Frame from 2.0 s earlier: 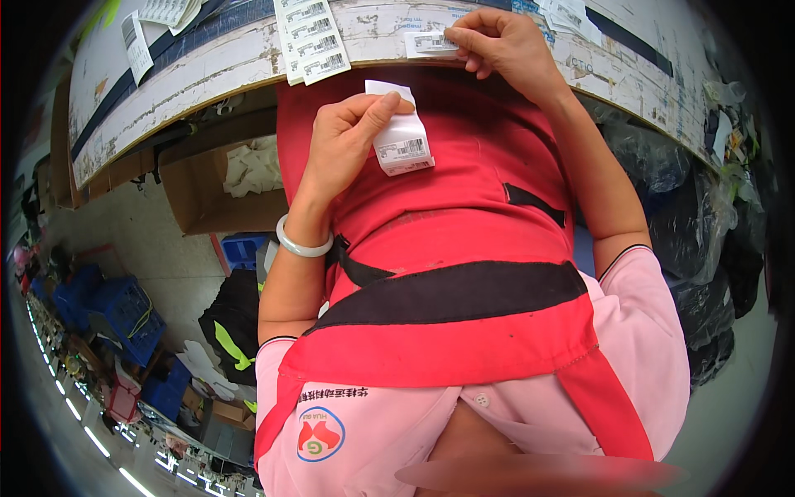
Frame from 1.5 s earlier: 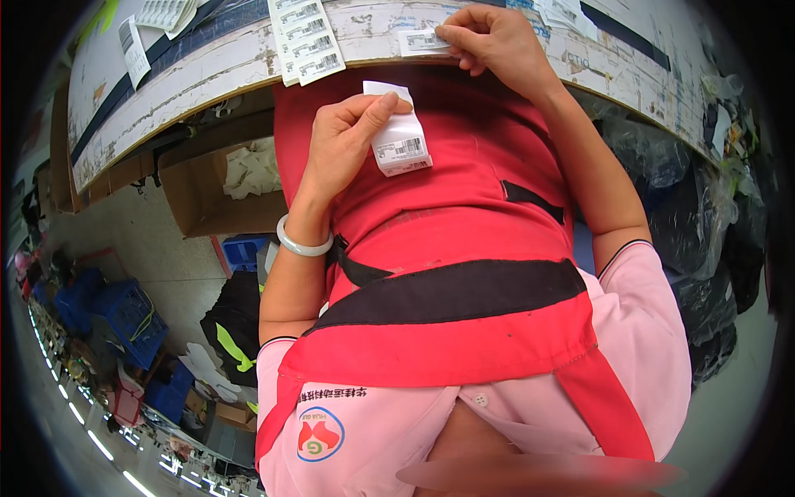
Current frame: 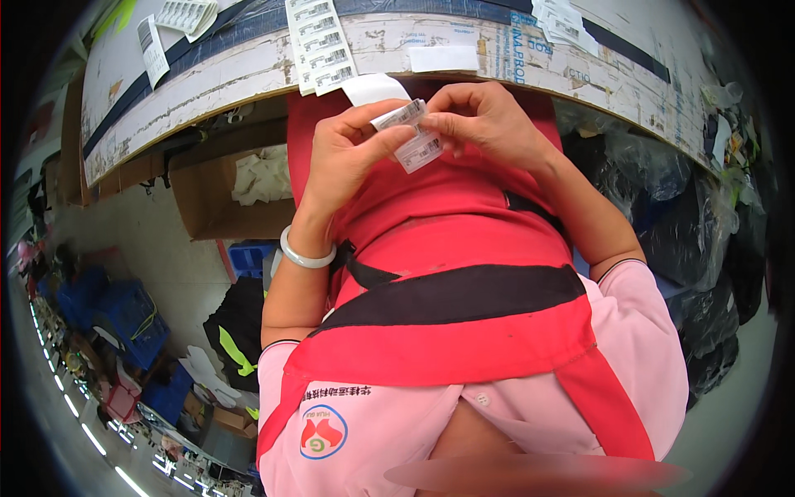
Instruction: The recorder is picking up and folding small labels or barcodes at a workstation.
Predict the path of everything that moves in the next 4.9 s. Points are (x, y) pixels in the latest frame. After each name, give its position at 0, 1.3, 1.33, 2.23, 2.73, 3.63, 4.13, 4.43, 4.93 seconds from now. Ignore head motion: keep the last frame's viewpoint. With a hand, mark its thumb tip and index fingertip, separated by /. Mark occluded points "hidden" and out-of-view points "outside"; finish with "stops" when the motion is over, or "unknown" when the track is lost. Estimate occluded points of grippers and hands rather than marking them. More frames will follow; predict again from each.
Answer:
white label backing strip: (393, 109) (408, 143) (408, 143) (411, 143) (409, 141) (406, 137) (405, 125) (389, 115) (396, 137)
small barcode label: (400, 117) (437, 59) (437, 58) (437, 58) (435, 57) (547, 23) hidden hidden hidden
small barcode label: (416, 144) (417, 170) (417, 170) (418, 169) (417, 170) (415, 171) (418, 149) (398, 129) (441, 56)
small barcode label: (422, 158) (422, 192) (422, 192) (421, 190) (421, 190) (420, 190) (432, 171) (414, 150) (409, 178)
left hand: (401, 126)/(406, 107) (406, 125)/(414, 123) stops
right hand: (426, 129)/(427, 133) (430, 75)/(412, 26) (429, 75)/(411, 26) (456, 49)/(456, 50) (454, 46)/(457, 53) (568, 25)/(566, 32) (453, 142)/(447, 135) (431, 124)/(429, 124) (463, 53)/(460, 54)

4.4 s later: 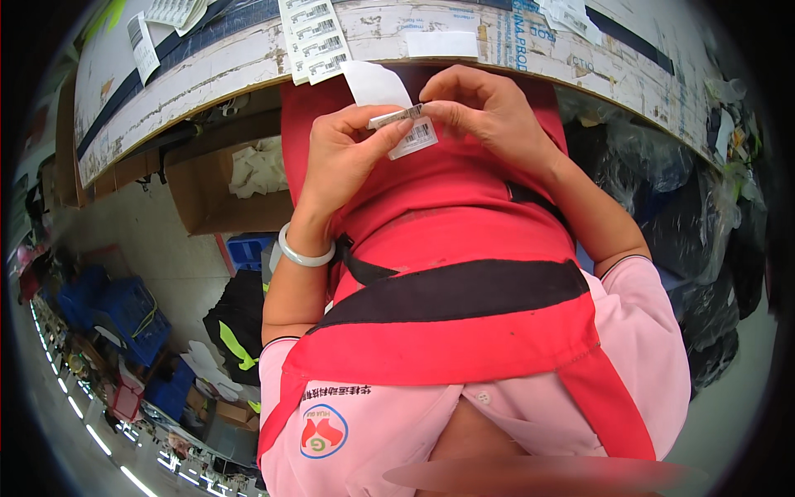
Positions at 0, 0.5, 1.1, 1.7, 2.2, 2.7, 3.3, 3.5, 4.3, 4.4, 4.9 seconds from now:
white label backing strip: (388, 102) (395, 124) (396, 117) (398, 120) (394, 109) (383, 94) (379, 94) (391, 106) (397, 108) stops
small barcode label: (397, 117) (441, 42) (434, 44) (431, 43) (558, 12) hidden hidden hidden hidden hidden hidden
small barcode label: (414, 138) (409, 167) (407, 160) (408, 161) (414, 159) (427, 130) (422, 107) (439, 42) (434, 44) stops
left hand: (404, 129)/(407, 112) (380, 99)/(408, 116) (389, 100)/(409, 116) (392, 102)/(411, 117) (394, 117)/(404, 106) (407, 125)/(415, 103) (402, 121)/(414, 120) (393, 108)/(418, 118) (405, 116)/(424, 124) stops
right hand: (431, 111)/(430, 111) (464, 38)/(461, 39) (459, 35)/(460, 40) (453, 34)/(456, 44) (580, 14)/(580, 23) (460, 112)/(454, 112) (442, 92)/(438, 91) (463, 37)/(463, 40) (455, 34)/(458, 40) stops

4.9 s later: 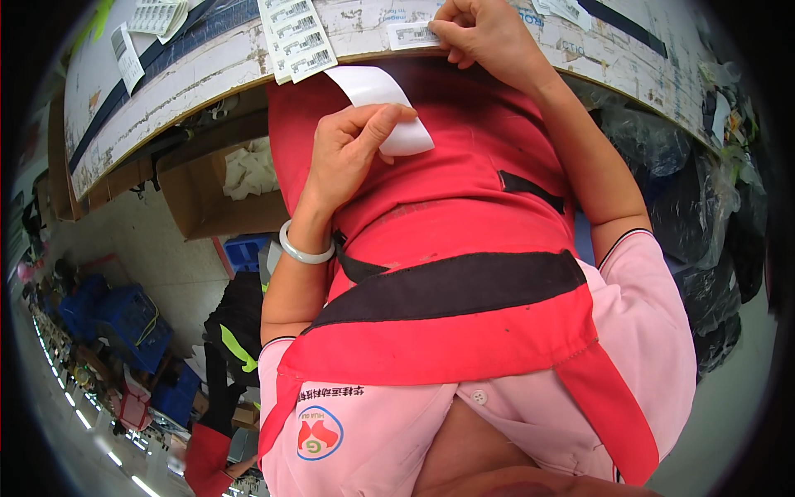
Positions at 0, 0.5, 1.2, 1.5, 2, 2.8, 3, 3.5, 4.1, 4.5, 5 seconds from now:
white label backing strip: (384, 99) (354, 133) hidden hidden hidden hidden hidden hidden hidden hidden hidden
strip of barcode stickers: (301, 35) (301, 35) (301, 35) (299, 36) (299, 124) (348, 146) (356, 152) (382, 139) (370, 126) (369, 129) hidden
small barcode label: (415, 35) (544, 0) hidden hidden hidden hidden hidden hidden hidden hidden hidden
small barcode label: hidden hidden hidden hidden (274, 90) (347, 105) (358, 114) (395, 71) (422, 33) (414, 34) (412, 33)
left hand: (393, 110)/(413, 117) (365, 150)/(377, 135) (253, 175)/(238, 177) (269, 143)/(268, 135) (285, 97)/(306, 84) (361, 108)/(364, 95) (370, 122)/(369, 104) (393, 106)/(393, 106) (374, 79)/(377, 73) (369, 82)/(372, 77) unknown
right hand: (439, 24)/(440, 31) (570, 9)/(576, 15) (316, 78)/(299, 56) (328, 63)/(317, 57) (342, 186)/(337, 178) (381, 103)/(372, 107) (383, 124)/(374, 135) (420, 58)/(416, 58) (446, 20)/(447, 28) (435, 19)/(439, 29) (434, 19)/(438, 28)

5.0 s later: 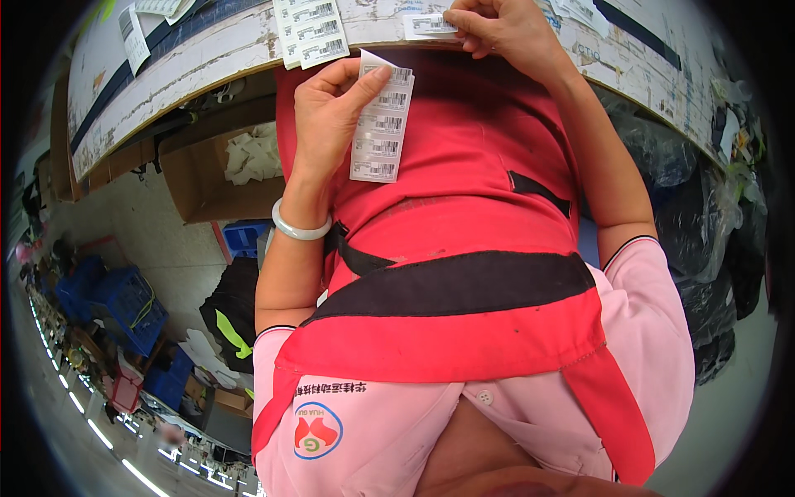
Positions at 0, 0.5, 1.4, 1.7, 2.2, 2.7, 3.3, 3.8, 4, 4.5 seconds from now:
small barcode label: (430, 25) (431, 25) (573, 8) (570, 5) hidden hidden hidden hidden hidden hidden
small barcode label: hidden hidden (389, 74) (408, 69) (391, 76) (439, 25) (433, 26) stops
small barcode label: hidden hidden (384, 98) (400, 93) (384, 100) stops
small barcode label: hidden hidden (378, 123) (394, 118) (383, 125) stops
right hand: (453, 12)/(456, 22) (452, 12)/(454, 21) (584, 6)/(588, 14) (563, 14)/(573, 11) (417, 90)/(419, 81) (464, 18)/(463, 25) (452, 17)/(456, 26) stops

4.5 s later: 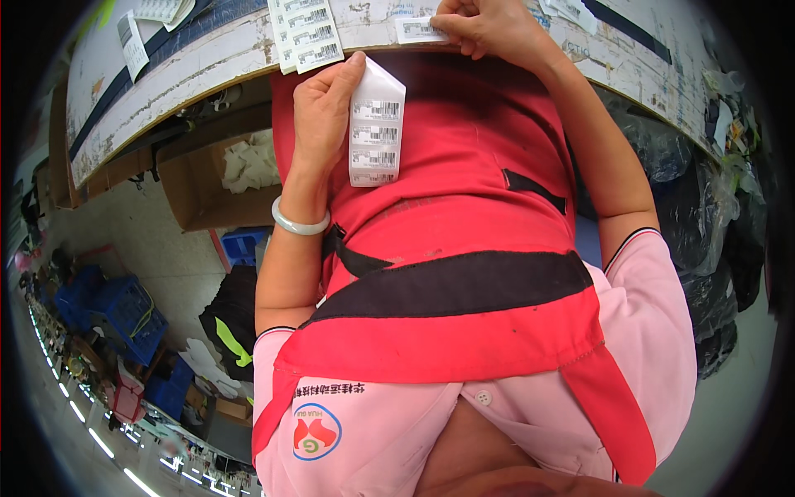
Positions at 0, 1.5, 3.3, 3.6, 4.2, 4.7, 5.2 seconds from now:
strip of barcode stickers: (375, 123) (389, 124) (383, 119) (384, 119) (376, 122) (393, 97) (388, 94)
small barcode label: (375, 109) (377, 101) (420, 29) (418, 29) (555, 4) hidden hidden
small barcode label: (374, 134) (390, 121) (382, 121) (383, 121) (376, 124) (396, 88) (390, 99)
small barcode label: (373, 158) (396, 140) (379, 141) (379, 141) (384, 150) (405, 112) (409, 117)
left hand: (356, 58)/(375, 77) (396, 107)/(394, 93) (378, 75)/(397, 83) (379, 73)/(398, 82) (367, 101)/(375, 77) (384, 84)/(385, 58) (402, 107)/(409, 95)
right hand: (438, 18)/(446, 28) (407, 91)/(405, 94) (444, 19)/(448, 25) (439, 19)/(444, 28) (568, 3)/(573, 10) (425, 108)/(425, 107) (419, 86)/(417, 80)

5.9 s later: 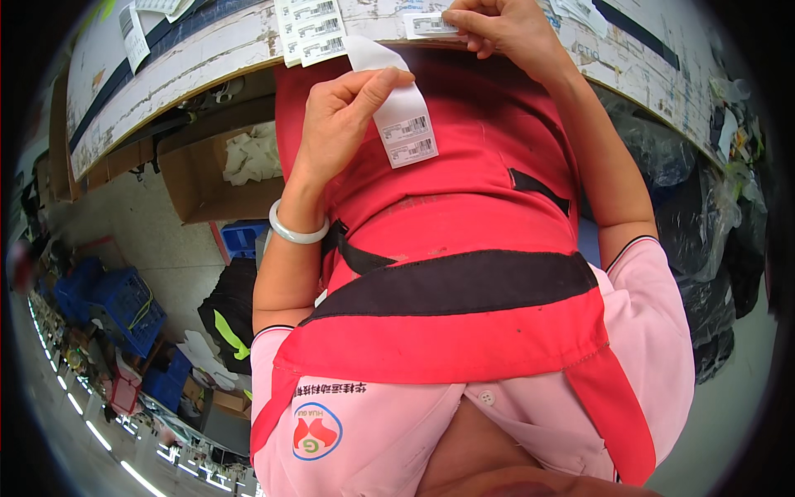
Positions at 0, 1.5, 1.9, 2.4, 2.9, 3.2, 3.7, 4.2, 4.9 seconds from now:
strip of barcode stickers: (397, 104) (404, 112) (403, 109) (413, 102) (394, 71) (391, 83) (394, 92) (397, 92) (400, 94)
small barcode label: (431, 24) (448, 28) (430, 68) (575, 5) hidden hidden hidden hidden hidden
small barcode label: (405, 128) (410, 136) (405, 136) (425, 127) (409, 85) (398, 102) (437, 23) (433, 25) (430, 24)
left hand: (391, 76)/(406, 81) (401, 84)/(415, 85) (408, 85)/(416, 89) (414, 102)/(422, 77) (407, 96)/(417, 77) (411, 109)/(414, 96) (381, 77)/(410, 96) (395, 83)/(414, 94) (399, 87)/(414, 94)
right hand: (451, 15)/(455, 19) (469, 14)/(465, 20) (482, 21)/(476, 22) (596, 8)/(598, 6) (434, 100)/(433, 101) (433, 90)/(428, 88) (462, 15)/(463, 20) (455, 16)/(456, 23) (452, 15)/(454, 22)

